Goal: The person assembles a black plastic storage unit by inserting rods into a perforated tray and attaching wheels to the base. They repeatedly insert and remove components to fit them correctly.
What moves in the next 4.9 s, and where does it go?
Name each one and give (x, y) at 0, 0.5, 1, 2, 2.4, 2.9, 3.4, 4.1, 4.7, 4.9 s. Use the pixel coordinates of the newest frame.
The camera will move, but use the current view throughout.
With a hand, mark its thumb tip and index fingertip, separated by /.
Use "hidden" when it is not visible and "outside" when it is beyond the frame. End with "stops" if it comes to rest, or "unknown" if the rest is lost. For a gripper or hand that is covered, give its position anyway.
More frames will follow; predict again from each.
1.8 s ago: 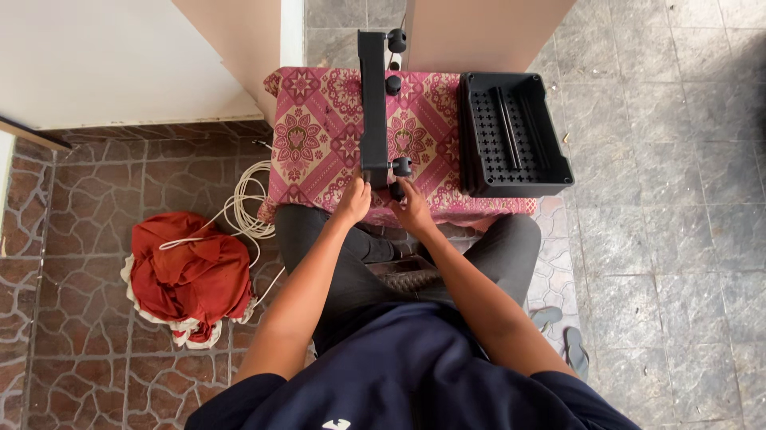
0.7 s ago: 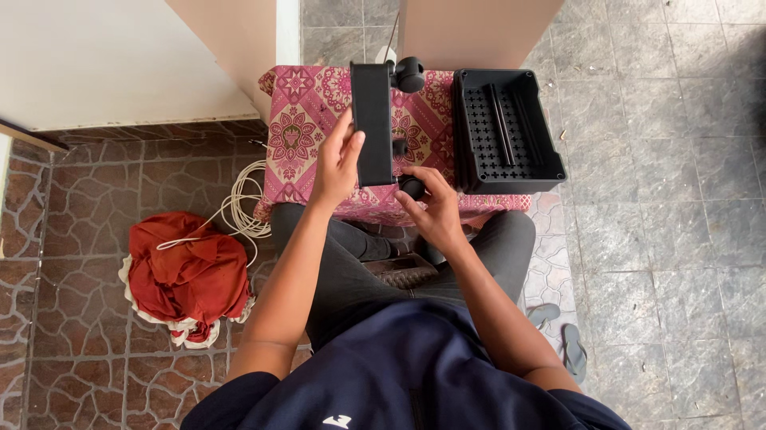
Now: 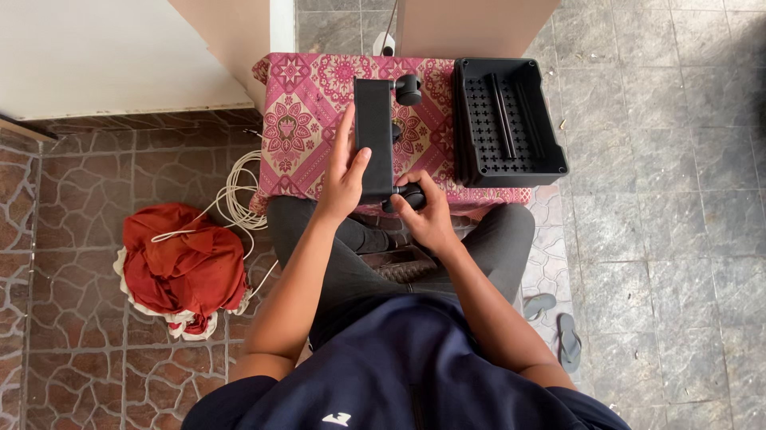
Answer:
black plastic base tray: (373, 139) (384, 150) (370, 201) (367, 212) (367, 212) (367, 213) (366, 214) (372, 210) (378, 203) (390, 181)
black caster wheel: (408, 90) (421, 106) (403, 145) (401, 165) (402, 165) (402, 166) (406, 166) (405, 166) (411, 162) (425, 139)
black caster wheel: (410, 197) (417, 205) (410, 249) (399, 265) (399, 265) (401, 266) (403, 263) (406, 260) (411, 253) (424, 232)
black caster wheel: (396, 133) hidden hidden (385, 218) (386, 217) (387, 218) (386, 218) hidden hidden hidden
left hand: (367, 150)/(349, 107) (380, 158)/(379, 153) (368, 172)/(336, 138) (388, 189)/(382, 158) (388, 188)/(383, 159) (387, 188)/(382, 159) (383, 186)/(378, 159) (390, 182)/(385, 153) (398, 169)/(390, 140) (409, 143)/(402, 115)
right hand: (393, 199)/(401, 186) (439, 148)/(433, 130) (384, 149)/(391, 140) (389, 175)/(394, 166) (390, 175)/(394, 165) (389, 175)/(394, 165) (394, 173)/(400, 163) (394, 167)/(395, 160) (405, 170)/(401, 149) (419, 143)/(414, 123)

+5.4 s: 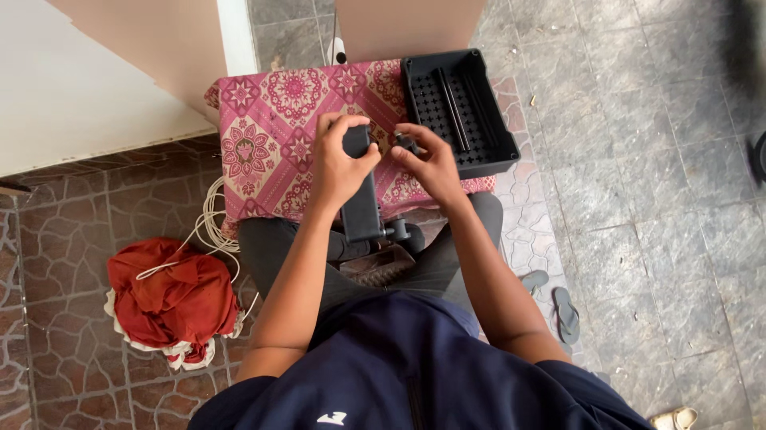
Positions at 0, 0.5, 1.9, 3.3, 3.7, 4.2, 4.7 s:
black plastic base tray: (359, 183) (360, 186) (356, 184) (342, 125) stops
black caster wheel: (407, 145) (442, 139) (420, 80) stops
black caster wheel: (397, 229) (401, 226) (392, 227) (376, 174) stops
left hand: (374, 147)/(363, 124) (373, 146)/(365, 123) (370, 141)/(344, 103) (371, 184)/(364, 137) stops
right hand: (395, 154)/(398, 131) (437, 150)/(448, 127) (370, 229)/(378, 219) (374, 178)/(373, 165) stops

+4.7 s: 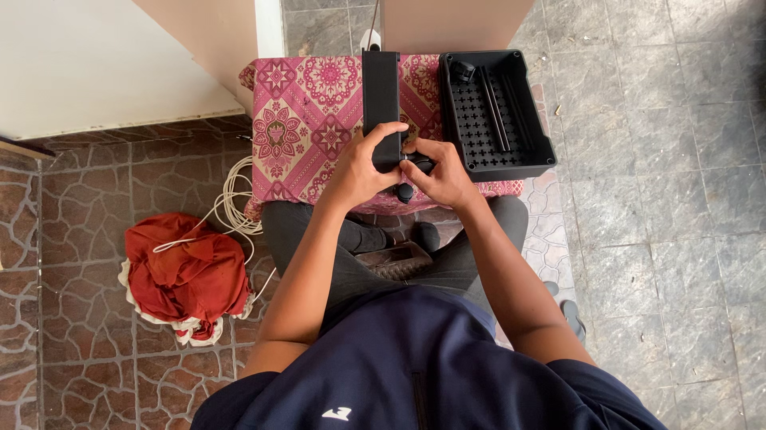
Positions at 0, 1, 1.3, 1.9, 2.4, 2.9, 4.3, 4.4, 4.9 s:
black plastic base tray: (381, 110) (380, 110) (381, 109) (381, 110) (375, 108) (372, 108) (376, 134) (375, 136) (381, 163)
black caster wheel: (420, 162) (419, 162) (420, 162) (423, 162) (474, 132) (458, 78) stops
black caster wheel: (405, 192) (404, 192) (404, 192) (405, 193) (405, 192) (403, 188) (404, 183) (406, 180) (414, 167)
black caster wheel: (405, 135) (404, 135) (405, 134) (404, 133) (403, 132) (402, 129) (393, 215) (400, 217) (414, 237)
left hand: (405, 171)/(404, 124) (402, 172)/(402, 123) (403, 173)/(403, 124) (403, 170)/(403, 123) (397, 163)/(399, 121) (401, 161)/(357, 110) (375, 154)/(367, 124) (374, 155)/(363, 118) (382, 171)/(387, 155)
right hand: (403, 164)/(405, 154) (404, 164)/(405, 153) (404, 165)/(407, 154) (403, 163)/(404, 155) (467, 136)/(479, 119) (386, 188)/(394, 141) (378, 190)/(390, 168) (381, 187)/(392, 165) (394, 176)/(400, 160)

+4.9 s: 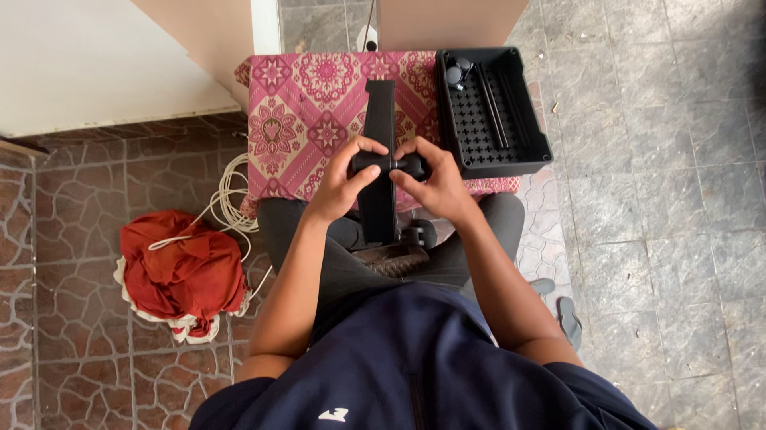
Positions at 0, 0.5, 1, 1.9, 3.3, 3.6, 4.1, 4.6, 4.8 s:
left hand: (380, 169)/(384, 154) (409, 177)/(401, 146) (396, 179)/(389, 153) (408, 179)/(380, 134) (400, 180)/(387, 152) stops

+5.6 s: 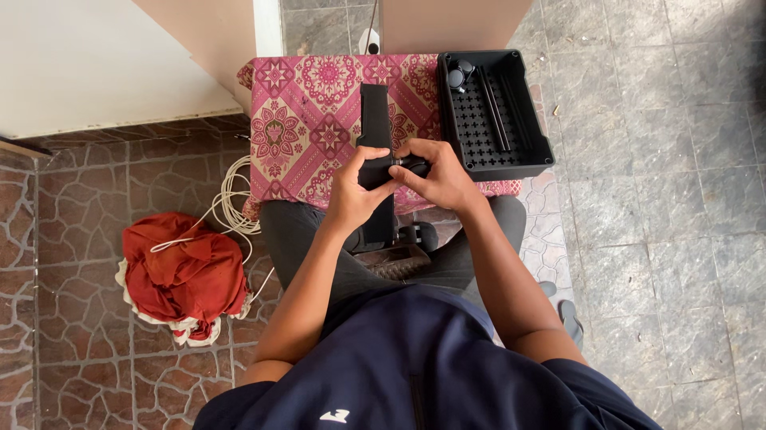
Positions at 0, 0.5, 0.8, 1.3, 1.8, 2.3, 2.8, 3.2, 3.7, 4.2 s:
black plastic base tray: (376, 165) (373, 162) (371, 153) (373, 152) (363, 147) (375, 152) (373, 143) (381, 141) (376, 136) (365, 138)
black caster wheel: (414, 166) (422, 150) (471, 135) (481, 103) stops
black caster wheel: (408, 234) (407, 232) (409, 224) (408, 222) (403, 208) (412, 191) (411, 188) (413, 190) (413, 188) (402, 188)
left hand: (401, 182)/(387, 152) (398, 175)/(375, 137) (396, 159)/(363, 116) (397, 159)/(365, 117) (373, 128)/(337, 99) (380, 170)/(346, 131) (378, 164)/(382, 167) (384, 167)/(383, 167) (382, 170)/(382, 170) (369, 169)/(369, 169)
right hand: (394, 172)/(402, 161) (411, 155)/(410, 142) (462, 140)/(476, 122) (414, 171)/(419, 144) (377, 222)/(394, 201) (390, 195)/(404, 180) (396, 193)/(402, 179) (396, 193)/(405, 182) (399, 191)/(406, 181) (388, 194)/(391, 181)

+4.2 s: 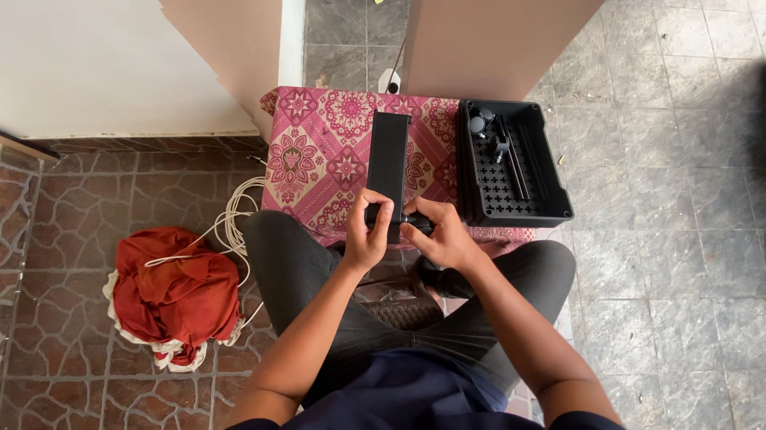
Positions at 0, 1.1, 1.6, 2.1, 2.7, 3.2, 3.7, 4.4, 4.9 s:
black caster wheel: (419, 225) (428, 215) (428, 215) (427, 215) (428, 215) (428, 215) (428, 216) (425, 216) (435, 218)
right hand: (404, 230)/(408, 216) (411, 219)/(417, 209) (409, 220)/(416, 209) (408, 219)/(415, 209) (408, 219)/(414, 209) (409, 218)/(414, 209) (408, 219)/(414, 210) (407, 223)/(411, 207) (419, 214)/(417, 208)

